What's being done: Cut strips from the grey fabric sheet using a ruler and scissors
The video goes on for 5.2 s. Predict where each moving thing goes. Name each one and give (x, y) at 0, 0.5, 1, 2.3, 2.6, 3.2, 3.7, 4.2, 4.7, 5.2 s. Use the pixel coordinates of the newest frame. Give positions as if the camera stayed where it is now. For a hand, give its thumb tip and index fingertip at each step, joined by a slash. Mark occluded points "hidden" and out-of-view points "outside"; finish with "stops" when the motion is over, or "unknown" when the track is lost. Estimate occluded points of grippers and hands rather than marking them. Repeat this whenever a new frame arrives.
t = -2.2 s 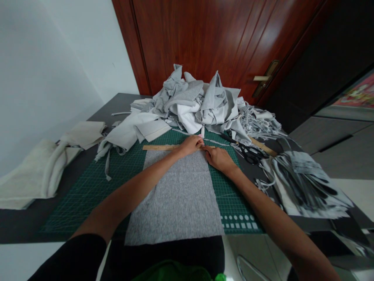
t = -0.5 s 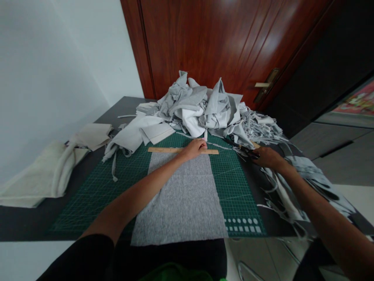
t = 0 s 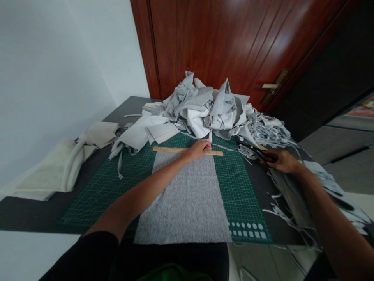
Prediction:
black scissors: (257, 151) (242, 155) (235, 153) (233, 153) stops
right hand: (262, 162)/(261, 158) (252, 164)/(250, 163) (247, 162)/(248, 161) (244, 162)/(245, 160) unknown

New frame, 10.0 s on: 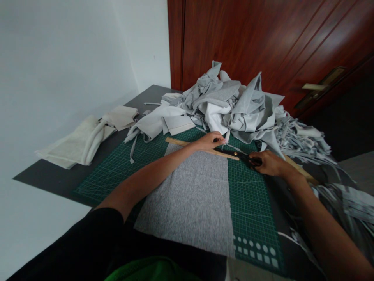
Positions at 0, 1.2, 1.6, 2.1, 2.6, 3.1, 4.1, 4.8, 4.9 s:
left hand: (227, 143)/(223, 146) (204, 143)/(206, 145) (210, 146)/(212, 148) (214, 149)/(214, 149) (210, 153)/(211, 150) (210, 152)/(211, 151) (211, 147)/(210, 149) (213, 147)/(215, 149) (213, 147)/(215, 149)

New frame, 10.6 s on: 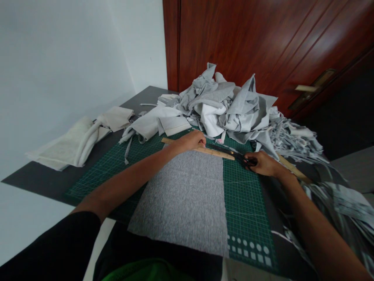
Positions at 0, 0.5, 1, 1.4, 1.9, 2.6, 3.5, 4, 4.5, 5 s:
black scissors: (237, 155) (238, 156) (238, 156) (238, 157) (233, 156) (231, 155) (229, 154) (233, 152) (230, 149) (229, 150)
wooden ruler: (199, 149) (199, 149) (199, 149) (199, 149) (199, 149) (199, 149) (199, 149) (199, 149) (192, 146) (191, 144)
left hand: (202, 146)/(202, 149) (204, 148)/(203, 149) (206, 146)/(204, 150) (203, 145)/(204, 150) (203, 145)/(204, 149) (203, 144)/(204, 150) (202, 145)/(203, 150) (196, 130)/(195, 136) (168, 135)/(171, 138) (180, 147)/(182, 147)
right hand: (247, 167)/(249, 166) (247, 167)/(249, 166) (247, 167)/(250, 166) (249, 169)/(249, 166) (244, 168)/(245, 166) (243, 165)/(244, 164) (240, 164)/(240, 164) (240, 164)/(244, 164) (231, 160)/(237, 160) (229, 160)/(236, 161)

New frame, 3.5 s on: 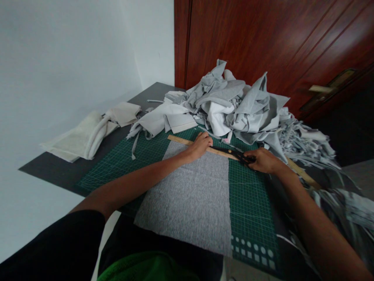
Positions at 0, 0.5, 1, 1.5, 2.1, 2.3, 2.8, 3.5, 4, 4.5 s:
black scissors: (236, 154) (239, 152) (236, 149) (235, 150) (235, 151) (235, 150) (237, 150) (217, 158) (224, 151) (223, 160)
wooden ruler: (207, 149) (207, 149) (200, 144) (199, 143) (199, 145) (199, 144) (199, 145) (191, 141) (197, 144) (202, 144)
left hand: (208, 143)/(209, 148) (203, 128)/(202, 134) (174, 132)/(177, 135) (186, 145)/(188, 144) (183, 144)/(184, 143) (183, 143)/(184, 143) (184, 144)/(184, 145) (180, 137)/(183, 139) (185, 142)/(187, 142) (194, 142)/(197, 143)
right hand: (247, 165)/(246, 165) (246, 164)/(250, 165) (237, 161)/(243, 161) (236, 160)/(242, 162) (237, 162)/(241, 163) (237, 160)/(242, 162) (237, 160)/(242, 161) (223, 170)/(226, 169) (233, 162)/(231, 162) (236, 168)/(232, 167)

